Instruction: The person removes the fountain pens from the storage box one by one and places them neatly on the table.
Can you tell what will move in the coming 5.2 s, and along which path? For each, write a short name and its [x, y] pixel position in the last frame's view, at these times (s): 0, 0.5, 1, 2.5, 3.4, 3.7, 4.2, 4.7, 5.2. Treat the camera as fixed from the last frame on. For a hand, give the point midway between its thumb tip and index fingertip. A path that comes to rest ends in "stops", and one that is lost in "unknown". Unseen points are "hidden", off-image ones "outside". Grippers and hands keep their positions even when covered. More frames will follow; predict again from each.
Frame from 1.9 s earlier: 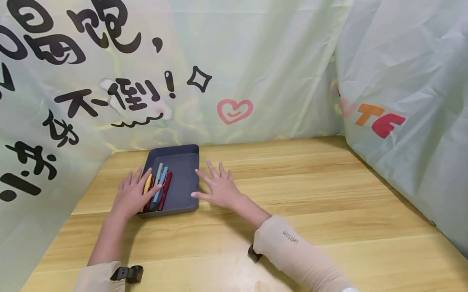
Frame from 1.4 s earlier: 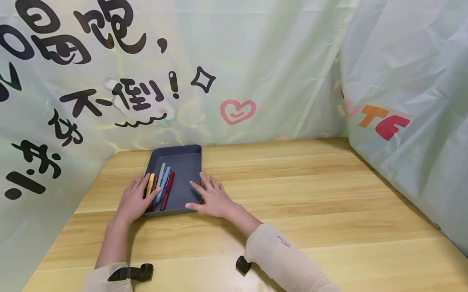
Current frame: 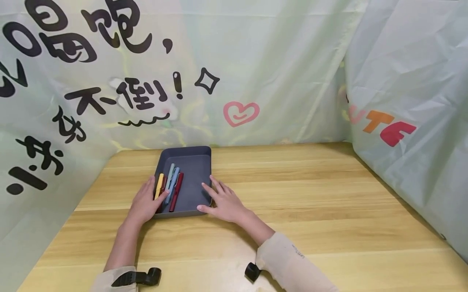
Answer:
dark gray storage tray: [184, 181] [189, 181] [195, 182] hidden [221, 187] [224, 188] [229, 190] stops

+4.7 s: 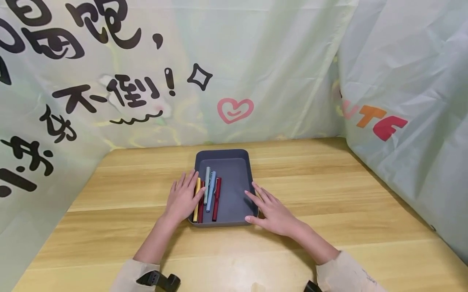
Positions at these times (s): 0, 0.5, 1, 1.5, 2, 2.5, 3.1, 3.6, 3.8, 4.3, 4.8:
dark red fountain pen: [216, 199] [216, 199] [214, 199] [221, 197] [222, 195] [222, 194] [220, 191] [218, 189] [218, 188] [224, 184] [239, 180]
right hand: [250, 205] [238, 197] [217, 206] [222, 205] [223, 201] [223, 199] [222, 197] [222, 195] [222, 194] [228, 190] [242, 186]

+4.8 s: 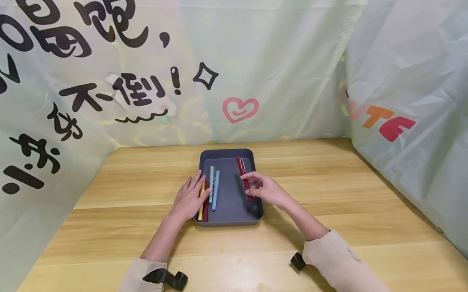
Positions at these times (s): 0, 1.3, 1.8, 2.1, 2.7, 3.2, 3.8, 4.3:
dark red fountain pen: [245, 179] [267, 185] stops
right hand: [247, 186] [272, 188] stops

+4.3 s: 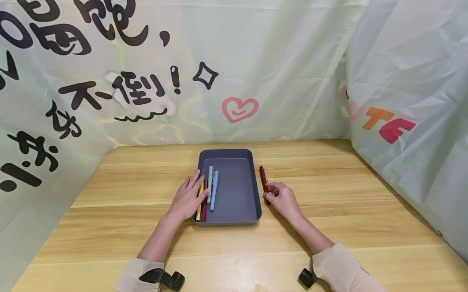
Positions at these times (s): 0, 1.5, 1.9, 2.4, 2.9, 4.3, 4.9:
right hand: [270, 191] [270, 189] [268, 185] [242, 182] [219, 188] [217, 196] [221, 193]

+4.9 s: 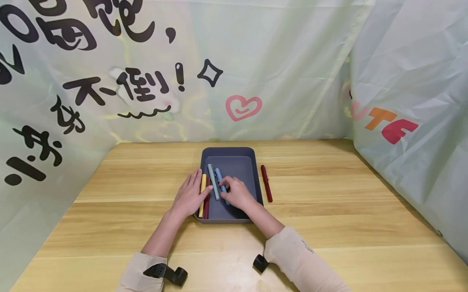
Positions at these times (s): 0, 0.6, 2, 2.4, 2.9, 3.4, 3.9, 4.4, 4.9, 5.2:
light blue fountain pen: [222, 187] [223, 185] [225, 183] [225, 184] [224, 183] [224, 183] [224, 180] [225, 177] [233, 173] [242, 170]
right hand: [223, 190] [226, 187] [228, 185] [228, 188] [228, 188] [229, 187] [229, 184] [230, 182] [239, 179] [249, 177]

